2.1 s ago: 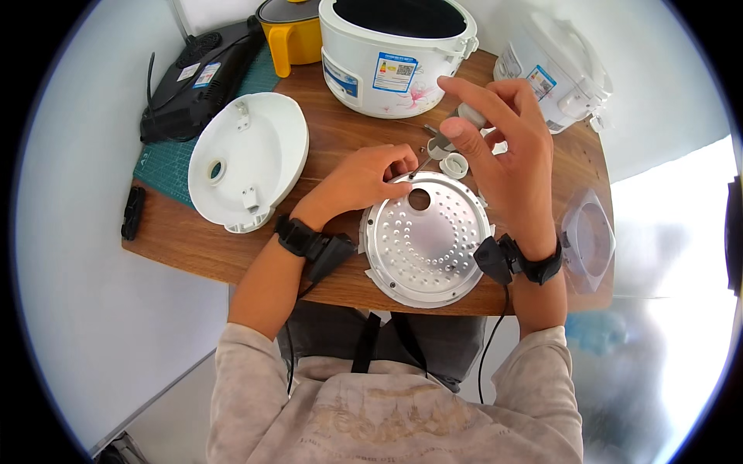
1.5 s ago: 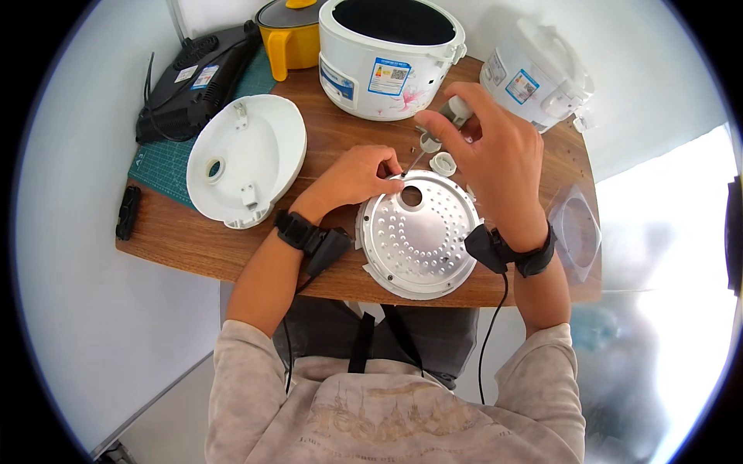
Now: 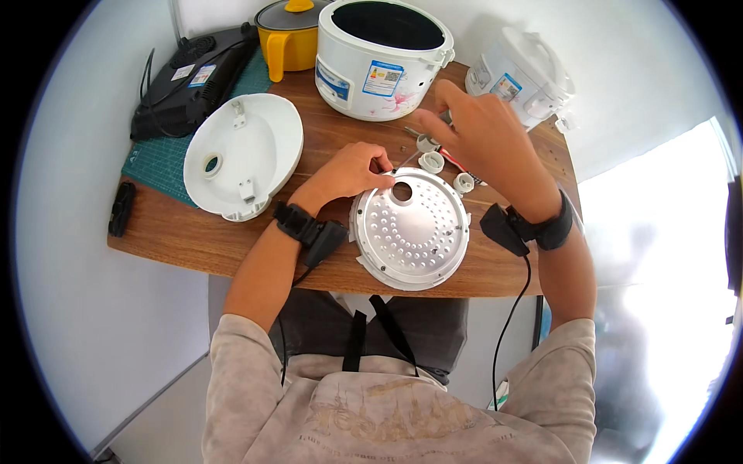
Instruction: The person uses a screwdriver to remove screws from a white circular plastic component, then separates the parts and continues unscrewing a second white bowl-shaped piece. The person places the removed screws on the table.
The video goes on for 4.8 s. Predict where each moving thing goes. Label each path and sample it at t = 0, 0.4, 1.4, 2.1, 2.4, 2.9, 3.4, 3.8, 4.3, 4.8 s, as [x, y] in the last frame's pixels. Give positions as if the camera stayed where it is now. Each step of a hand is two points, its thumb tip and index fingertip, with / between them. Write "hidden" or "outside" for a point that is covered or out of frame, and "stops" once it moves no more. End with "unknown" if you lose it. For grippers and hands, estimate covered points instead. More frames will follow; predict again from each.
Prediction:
right hand: [432, 122]/[451, 110] [419, 135]/[431, 106] [423, 103]/[447, 108] [418, 106]/[445, 105] [424, 114]/[440, 94] [422, 111]/[438, 99] [424, 117]/[434, 88] [414, 130]/[423, 99] [421, 123]/[437, 100] [432, 118]/[448, 99]

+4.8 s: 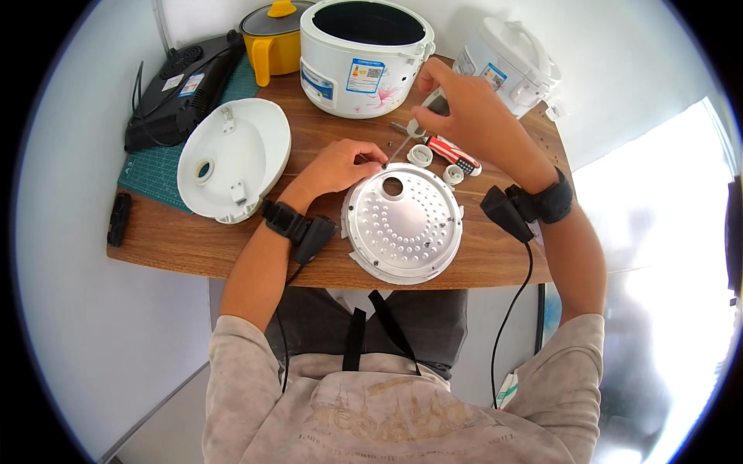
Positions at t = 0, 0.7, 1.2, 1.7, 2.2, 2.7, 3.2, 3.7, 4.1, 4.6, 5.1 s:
right hand: [413, 110]/[428, 90] [398, 100]/[423, 101] [405, 99]/[422, 102] [401, 96]/[416, 94] [394, 98]/[412, 102] [401, 92]/[415, 93] [405, 97]/[421, 97] [394, 93]/[411, 93] [410, 91]/[426, 95] [395, 111]/[409, 83] [400, 116]/[413, 92]

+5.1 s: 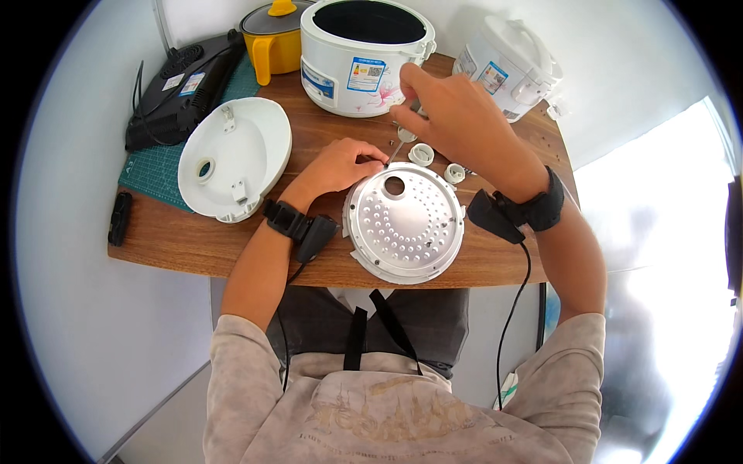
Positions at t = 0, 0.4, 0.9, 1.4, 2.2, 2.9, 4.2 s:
round perforated metal lid plate: [406, 222] [406, 222] [406, 222] [405, 222] [405, 222] [408, 223] [387, 218]
grey-handled screwdriver: [409, 125] [414, 119] [412, 119] [407, 129] [470, 131] [527, 262] [517, 274]
right hand: [401, 115]/[415, 91] [404, 121]/[414, 91] [403, 123]/[412, 95] [409, 119]/[415, 96] [484, 131]/[493, 109] [545, 266]/[554, 257] [535, 277]/[543, 269]

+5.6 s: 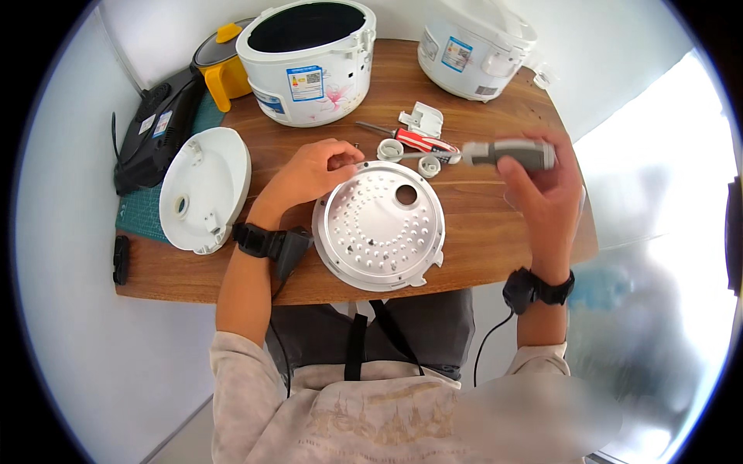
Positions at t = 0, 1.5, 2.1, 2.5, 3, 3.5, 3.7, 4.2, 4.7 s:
grey-handled screwdriver: [478, 153] [374, 108] [374, 113] [378, 116] [370, 109] [365, 111] stops
left hand: [353, 171]/[359, 158] [358, 178]/[366, 166] [362, 179]/[365, 166] stops
right hand: [502, 160]/[524, 131] [365, 115]/[366, 78] [352, 108]/[363, 74] [357, 104]/[390, 96] [355, 113]/[361, 72] [350, 120]/[349, 78] [358, 111]/[349, 75] [361, 109]/[363, 79] [361, 114]/[360, 87]

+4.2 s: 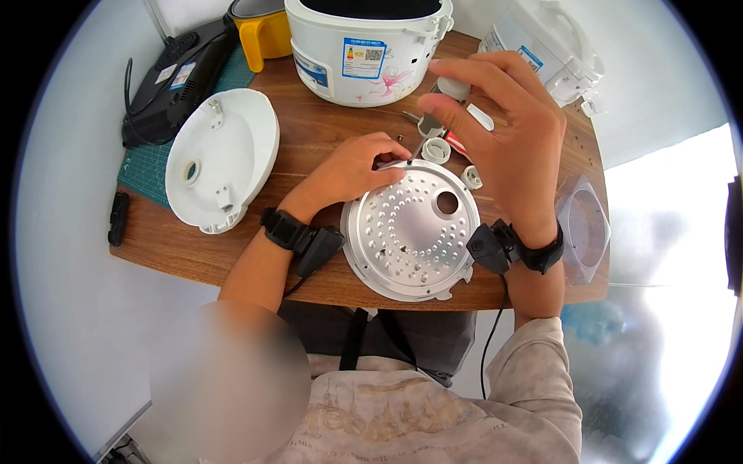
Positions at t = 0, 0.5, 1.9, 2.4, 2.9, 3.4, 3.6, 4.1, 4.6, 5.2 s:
grey-handled screwdriver: [435, 114] [431, 115] [440, 110] [454, 104] [445, 105] stops
right hand: [429, 107]/[441, 74] [429, 112]/[437, 82] [423, 122]/[432, 71] [439, 105]/[457, 61] [431, 109]/[448, 64] [425, 113]/[436, 70] [430, 111]/[441, 69] [429, 108]/[443, 65] [427, 110]/[437, 68] [427, 107]/[439, 62]

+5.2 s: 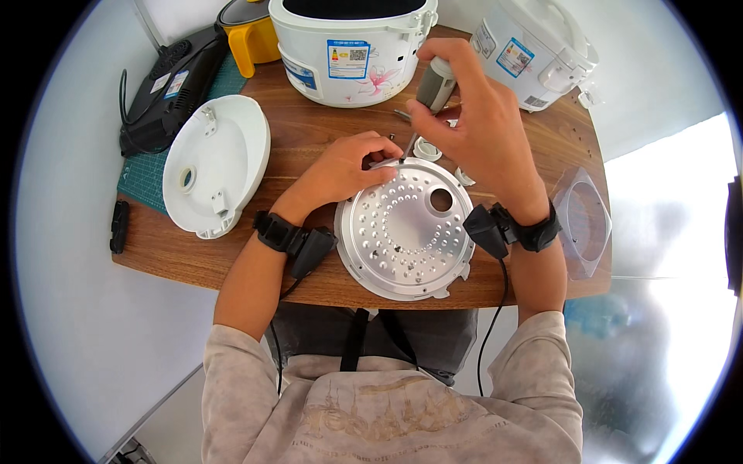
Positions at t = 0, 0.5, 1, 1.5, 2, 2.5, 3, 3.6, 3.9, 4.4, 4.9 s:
grey-handled screwdriver: [430, 100] [433, 103] [427, 102] [425, 102] [415, 104] [418, 105] [427, 101] [420, 104] [427, 105] [445, 103] [446, 102]
right hand: [414, 104]/[423, 57] [408, 106]/[425, 53] [415, 106]/[420, 62] [420, 102]/[425, 59] [413, 110]/[416, 65] [418, 101]/[420, 60] [423, 99]/[429, 57] [416, 109]/[415, 69] [419, 111]/[418, 69] [445, 104]/[443, 69] [453, 98]/[446, 68]

